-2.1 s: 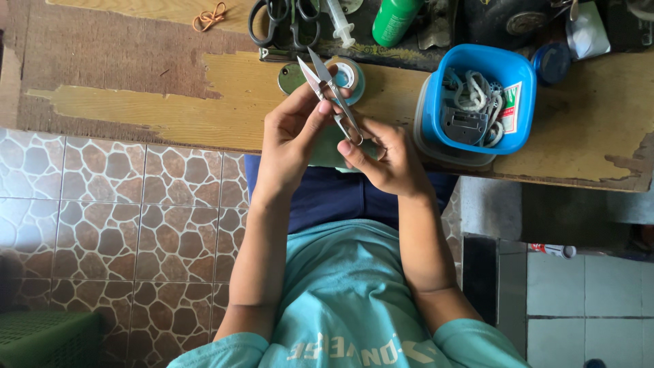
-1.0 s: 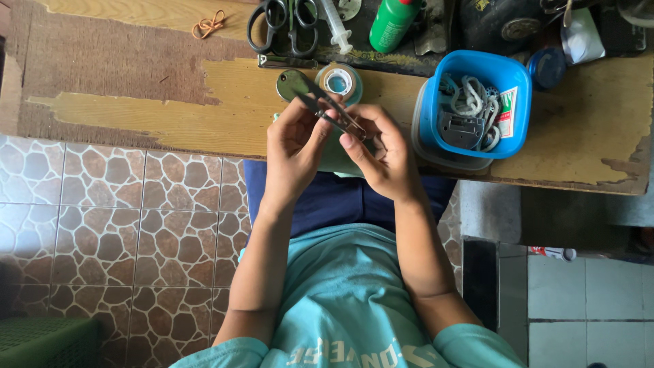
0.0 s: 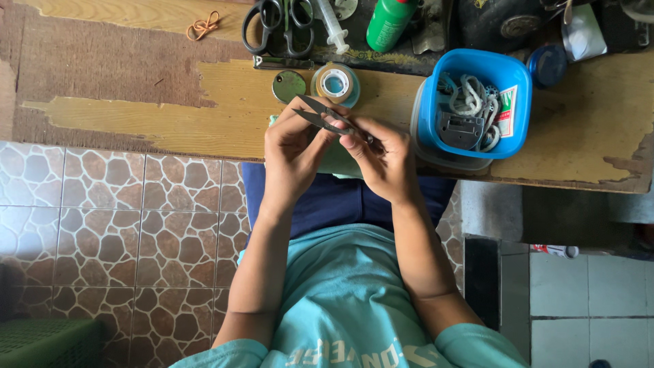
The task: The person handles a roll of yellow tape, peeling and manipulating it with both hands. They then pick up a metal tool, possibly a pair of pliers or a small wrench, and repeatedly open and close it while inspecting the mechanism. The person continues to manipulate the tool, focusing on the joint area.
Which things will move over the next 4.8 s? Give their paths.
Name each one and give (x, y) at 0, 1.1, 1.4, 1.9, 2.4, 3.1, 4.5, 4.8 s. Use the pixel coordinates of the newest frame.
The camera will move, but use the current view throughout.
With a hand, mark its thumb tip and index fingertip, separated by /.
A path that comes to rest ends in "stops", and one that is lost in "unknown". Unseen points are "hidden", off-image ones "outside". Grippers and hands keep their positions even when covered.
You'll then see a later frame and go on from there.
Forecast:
right hand: (343, 134)/(339, 111) (351, 136)/(344, 118) (350, 135)/(345, 119) (350, 135)/(343, 118) (351, 135)/(343, 123) (353, 133)/(349, 131) (353, 133)/(347, 124) (352, 133)/(346, 122)

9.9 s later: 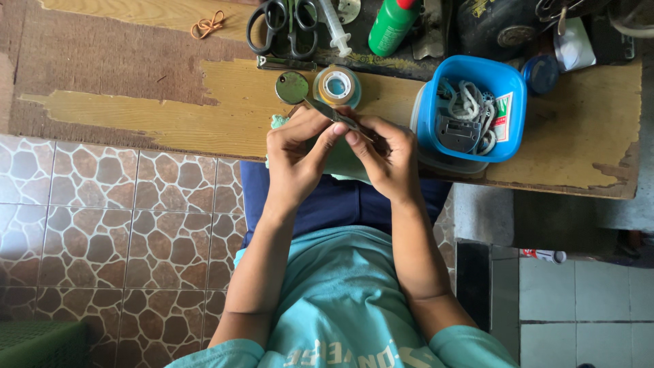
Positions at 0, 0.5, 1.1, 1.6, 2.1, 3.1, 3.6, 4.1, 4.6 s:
metal thread snips: (341, 119) (341, 118) (339, 117) (337, 110) (334, 104) (342, 117) (341, 118) (343, 111) (345, 113)
left hand: (343, 127)/(345, 112) (342, 126)/(344, 110) (341, 126)/(345, 111) (340, 124)/(340, 103) (333, 115)/(337, 108) (340, 125)/(335, 115) (342, 130)/(337, 121) (342, 127)/(339, 106) (332, 120)/(335, 111)

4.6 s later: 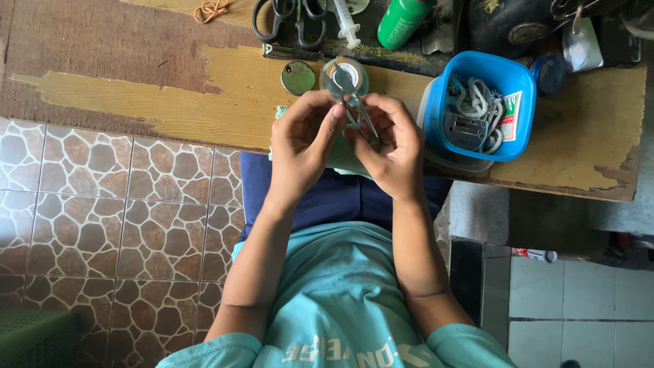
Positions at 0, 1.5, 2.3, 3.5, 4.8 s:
left hand: (341, 112)/(343, 103) (346, 119)/(349, 102) (348, 120)/(347, 114) (343, 112)/(340, 97) (324, 109)/(321, 126)
right hand: (350, 134)/(363, 102) (367, 130)/(359, 104) (367, 126)/(358, 104) (357, 130)/(352, 105) (353, 134)/(353, 109)

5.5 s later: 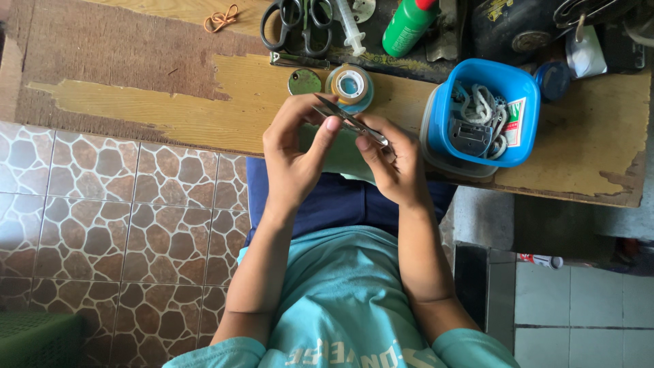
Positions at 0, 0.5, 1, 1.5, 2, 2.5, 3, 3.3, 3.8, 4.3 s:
left hand: (337, 122)/(330, 107) (334, 124)/(332, 121) (331, 125)/(334, 118) (326, 120)/(331, 110) (322, 117)/(326, 113) (323, 116)/(327, 114) (326, 118)/(329, 109) (336, 124)/(333, 106) (331, 124)/(329, 105) (326, 120)/(323, 106)
right hand: (360, 140)/(356, 121) (355, 144)/(355, 123) (354, 143)/(351, 121) (354, 143)/(353, 116) (352, 145)/(351, 126) (349, 144)/(355, 113) (355, 138)/(358, 106) (357, 141)/(357, 107) (352, 146)/(349, 119) (353, 144)/(352, 116)

